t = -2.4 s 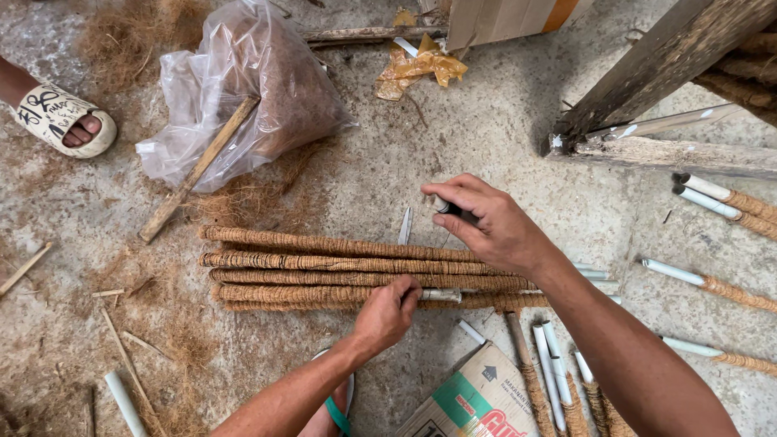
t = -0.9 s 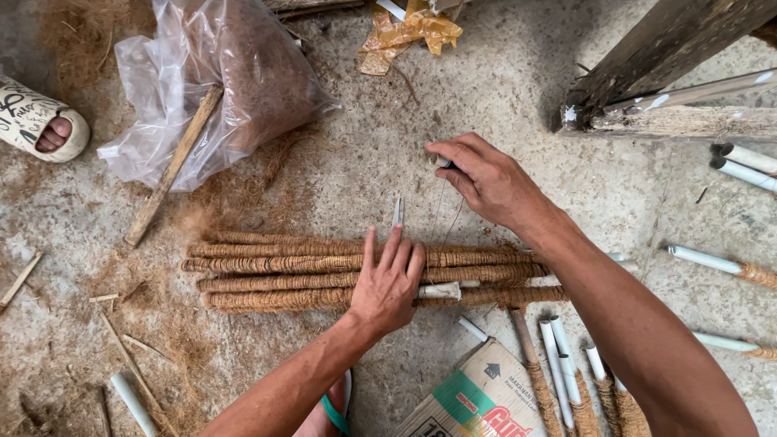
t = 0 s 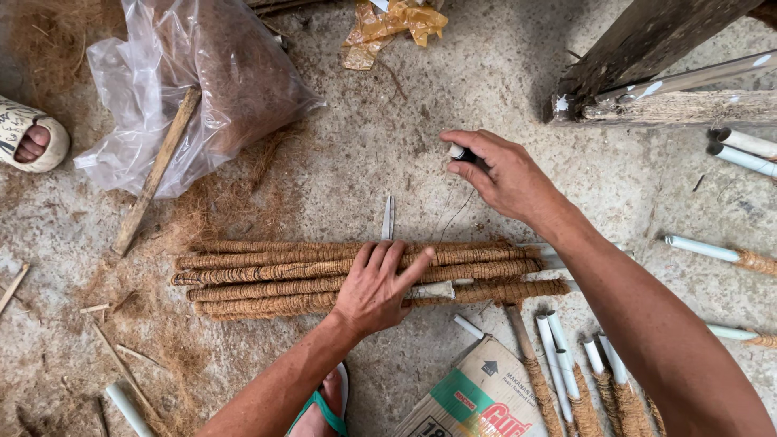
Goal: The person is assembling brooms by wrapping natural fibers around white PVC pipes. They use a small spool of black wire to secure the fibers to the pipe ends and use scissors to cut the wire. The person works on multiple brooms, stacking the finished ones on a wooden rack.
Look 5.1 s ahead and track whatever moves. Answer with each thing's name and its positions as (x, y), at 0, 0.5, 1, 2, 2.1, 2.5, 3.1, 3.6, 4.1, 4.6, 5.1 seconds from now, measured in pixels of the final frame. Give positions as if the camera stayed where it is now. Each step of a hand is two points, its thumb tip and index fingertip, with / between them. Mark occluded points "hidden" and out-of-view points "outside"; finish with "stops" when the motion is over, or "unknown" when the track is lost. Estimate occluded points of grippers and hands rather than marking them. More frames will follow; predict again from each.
bundle of fiber-wrapped PVC pipes: (386, 276) (386, 277) (390, 278) (403, 297) (405, 301) (406, 307) (421, 278) (437, 241) (422, 256) stops
small spool of black wire: (464, 153) (488, 160) (511, 179) (522, 269) (524, 272) (525, 279) (530, 241) (418, 294) (408, 318) (425, 338) (427, 351)
left hand: (408, 306)/(427, 247) (405, 300)/(419, 243) (404, 301)/(423, 244) (402, 325)/(421, 275) (401, 331)/(420, 279) (398, 334)/(419, 282) (376, 314)/(411, 245) (394, 293)/(414, 210) (417, 280)/(427, 223) (426, 285)/(432, 226) (416, 271)/(435, 224)
right hand: (448, 170)/(437, 140) (475, 177)/(464, 155) (502, 198)/(493, 179) (523, 280)/(521, 257) (526, 282)/(523, 259) (533, 294)/(525, 274) (535, 244)/(522, 239) (414, 305)/(410, 306) (414, 328)/(412, 307) (422, 348)/(426, 333) (428, 362)/(432, 348)

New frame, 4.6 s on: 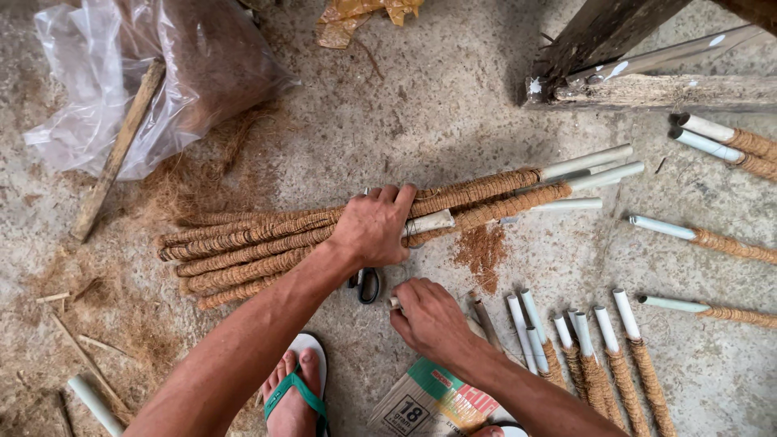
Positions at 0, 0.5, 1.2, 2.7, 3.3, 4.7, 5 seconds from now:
bundle of fiber-wrapped PVC pipes: (395, 225) (390, 224) (391, 227) (384, 230) (386, 234) (380, 236) (380, 235)
small spool of black wire: (398, 302) (401, 315) (398, 315) (394, 322) (399, 276) (426, 224) (418, 234)
left hand: (400, 251)/(404, 192) (389, 238)/(407, 190) (392, 235)/(410, 193) (397, 243)/(405, 203) (408, 246)/(406, 204) (420, 250)/(406, 209) (419, 252)/(403, 210)
right hand: (395, 312)/(399, 297) (402, 326)/(406, 311) (397, 326)/(407, 314) (394, 334)/(403, 323) (392, 291)/(407, 285) (412, 240)/(407, 215) (406, 250)/(398, 220)

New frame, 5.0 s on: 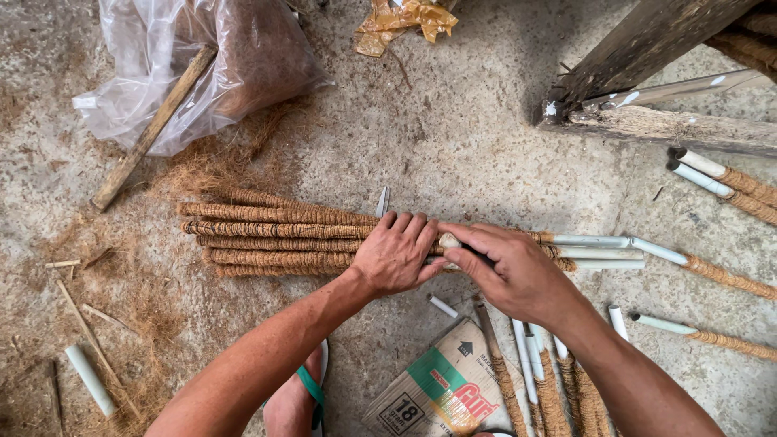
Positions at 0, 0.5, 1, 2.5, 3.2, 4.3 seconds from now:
bundle of fiber-wrapped PVC pipes: (407, 244) (407, 244) (408, 243) (380, 297) (441, 265) (408, 228)
small spool of black wire: (459, 245) (475, 240) (488, 259) (568, 233) hidden (414, 323)
left hand: (444, 264)/(430, 222) (447, 264)/(432, 221) (447, 263)/(432, 220) (352, 325)/(400, 294) (411, 299)/(441, 263) (408, 252)/(409, 200)
right hand: (447, 259)/(439, 230) (470, 254)/(455, 220) (471, 283)/(459, 240) (548, 254)/(543, 246) (455, 288)/(448, 278) (399, 324)/(410, 323)

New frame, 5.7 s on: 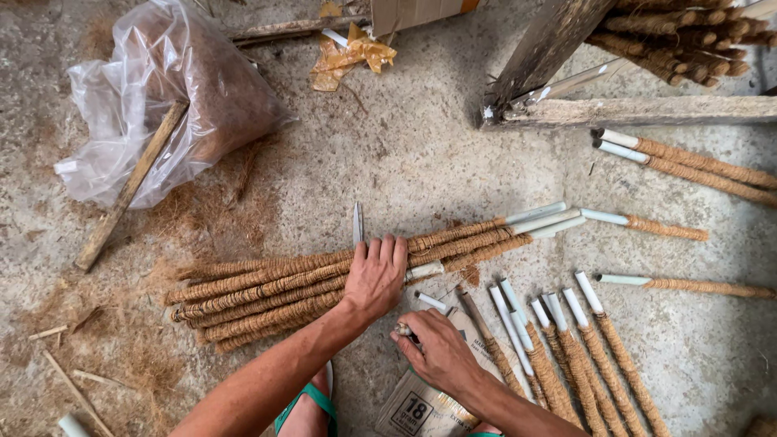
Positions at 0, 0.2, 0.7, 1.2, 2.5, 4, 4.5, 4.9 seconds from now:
small spool of black wire: (407, 331) (405, 337) (419, 357) (421, 369) (469, 389) (470, 313) (479, 315) (471, 337)
left hand: (393, 272)/(396, 239) (393, 272)/(396, 238) (391, 272)/(397, 237) (390, 272)/(395, 238) (391, 275)/(399, 237) (397, 312)/(394, 248) (380, 303)/(374, 286) (377, 332)/(359, 331)
right hand: (394, 338)/(402, 326) (393, 348)/(403, 340) (394, 360)/(403, 368) (405, 373)/(408, 358) (446, 395)/(458, 388) (446, 328)/(443, 309) (455, 327)/(451, 312) (447, 348)/(446, 331)

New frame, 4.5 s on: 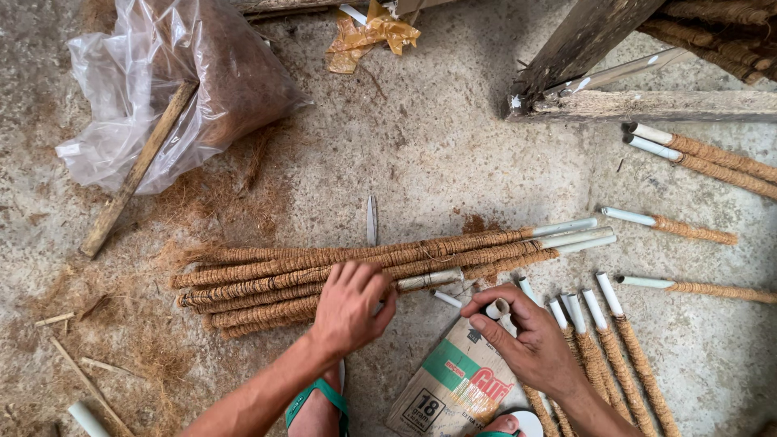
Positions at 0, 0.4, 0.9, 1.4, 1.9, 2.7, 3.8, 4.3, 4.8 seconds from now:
small spool of black wire: (500, 313) (492, 336) (491, 341) (494, 341) (490, 345) (458, 390) (450, 392) (442, 351) (414, 287)
left hand: (393, 294)/(387, 276) (388, 322)/(369, 321) (395, 322)/(390, 333) (381, 292)/(364, 292) (374, 278)/(369, 279) (407, 307)/(401, 303) (389, 334)/(390, 345) (423, 346)/(435, 339) (409, 331)/(415, 331)
right hand: (475, 325)/(471, 308) (467, 346)/(466, 329) (465, 353)/(465, 336) (470, 355)/(469, 339) (466, 358)/(464, 344) (442, 407)/(443, 382) (451, 410)/(439, 379) (431, 374)/(420, 345) (411, 301)/(399, 284)

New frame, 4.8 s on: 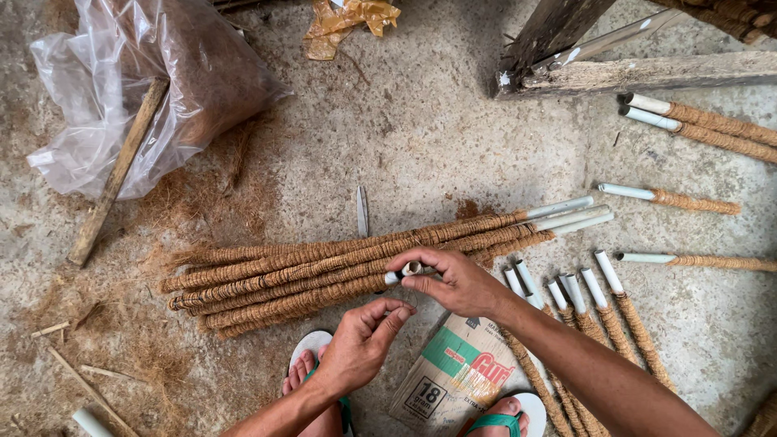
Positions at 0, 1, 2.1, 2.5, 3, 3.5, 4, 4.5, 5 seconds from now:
small spool of black wire: (407, 271) (419, 297) (499, 235) (457, 205) (478, 217) (456, 352) (413, 275) (402, 275) (410, 295)
left hand: (405, 315)/(412, 315) (398, 312)/(404, 320) (377, 314)/(380, 309) (348, 339)/(371, 319) (382, 344)/(386, 343) (414, 313)/(426, 308) (401, 315)/(408, 317) (394, 310)/(402, 313) (391, 306)/(398, 311)
right hand: (404, 285)/(392, 269) (411, 308)/(394, 266) (490, 249)/(479, 225) (450, 218)/(442, 193) (464, 231)/(459, 209) (456, 371)/(437, 344) (413, 289)/(406, 268) (404, 290)/(390, 256) (406, 299)/(388, 265)

